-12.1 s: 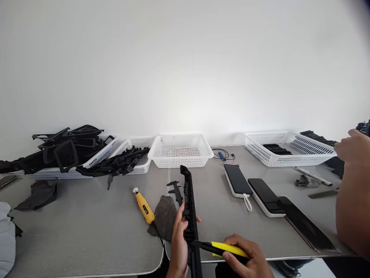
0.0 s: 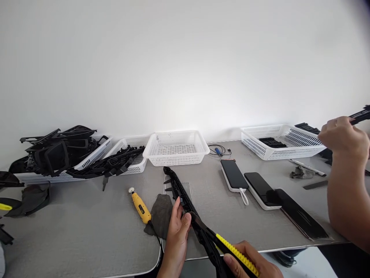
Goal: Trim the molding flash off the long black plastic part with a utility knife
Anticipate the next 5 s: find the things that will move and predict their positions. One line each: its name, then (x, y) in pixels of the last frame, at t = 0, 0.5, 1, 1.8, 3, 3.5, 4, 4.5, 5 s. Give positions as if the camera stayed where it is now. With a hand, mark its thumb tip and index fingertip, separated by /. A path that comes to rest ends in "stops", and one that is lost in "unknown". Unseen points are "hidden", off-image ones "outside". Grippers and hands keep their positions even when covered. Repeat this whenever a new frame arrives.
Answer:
long black plastic part: (197, 224) (196, 219) (195, 218) (194, 217) (193, 217) (188, 225) stops
yellow and black utility knife: hidden hidden (227, 261) (226, 260) hidden hidden (221, 231) (220, 228) (217, 229)
left hand: (186, 210)/(179, 196) (187, 211)/(175, 197) (188, 211)/(175, 197) (187, 211)/(174, 198) (187, 213)/(177, 198) (180, 215)/(179, 197) (181, 210)/(181, 198) (184, 209)/(183, 198) (185, 211)/(184, 198)

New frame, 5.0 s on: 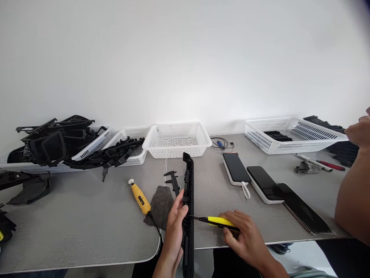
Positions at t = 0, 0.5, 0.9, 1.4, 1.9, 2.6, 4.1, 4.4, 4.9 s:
long black plastic part: (188, 217) (189, 218) (189, 217) (191, 218) (196, 219) (189, 218) (194, 222) stops
yellow and black utility knife: (217, 222) (216, 220) (217, 214) (219, 211) (215, 211) (218, 215) (220, 215) (220, 216) (223, 210)
left hand: (184, 204)/(184, 190) (183, 208)/(184, 192) (186, 212)/(186, 192) (189, 215)/(189, 194) (195, 210)/(190, 203) (190, 209)/(185, 191) (193, 213)/(187, 195) (193, 210)/(191, 196) (196, 213)/(191, 197)
right hand: (225, 227)/(218, 226) (225, 224)/(213, 216) (224, 219)/(215, 211) (225, 216)/(217, 208) (221, 218)/(214, 206) (227, 221)/(217, 212) (227, 219)/(218, 212) (227, 220)/(217, 213) (229, 216)/(221, 209)

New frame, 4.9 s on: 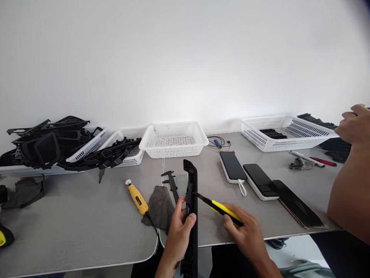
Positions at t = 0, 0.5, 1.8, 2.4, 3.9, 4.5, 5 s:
long black plastic part: (192, 223) (193, 224) (195, 225) (194, 224) (191, 240) stops
left hand: (193, 212)/(189, 197) (194, 212)/(189, 196) (197, 214)/(190, 197) (193, 206)/(191, 196) (194, 206)/(197, 209) (193, 206)/(197, 206) (192, 206)/(196, 211)

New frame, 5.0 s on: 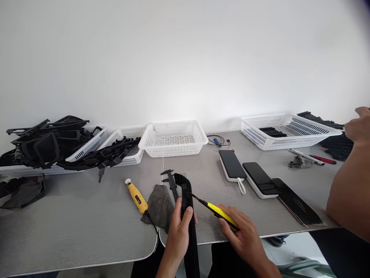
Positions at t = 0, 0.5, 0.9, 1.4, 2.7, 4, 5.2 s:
long black plastic part: (190, 239) (192, 239) (192, 240) (190, 240) (191, 242) (193, 243) (192, 252)
yellow and black utility knife: (216, 211) (213, 210) (213, 208) (214, 208) (219, 206) (218, 208) (224, 212)
left hand: (191, 204)/(195, 209) (190, 204)/(195, 210) (191, 204)/(195, 211) (190, 204)/(193, 204) (191, 204)/(192, 196) (193, 206)/(191, 197) (193, 203)/(197, 205)
right hand: (221, 217)/(214, 207) (217, 218)/(212, 206) (218, 217)/(212, 205) (219, 215)/(212, 204) (222, 213)/(218, 205) (222, 214)/(217, 204) (228, 215)/(221, 209)

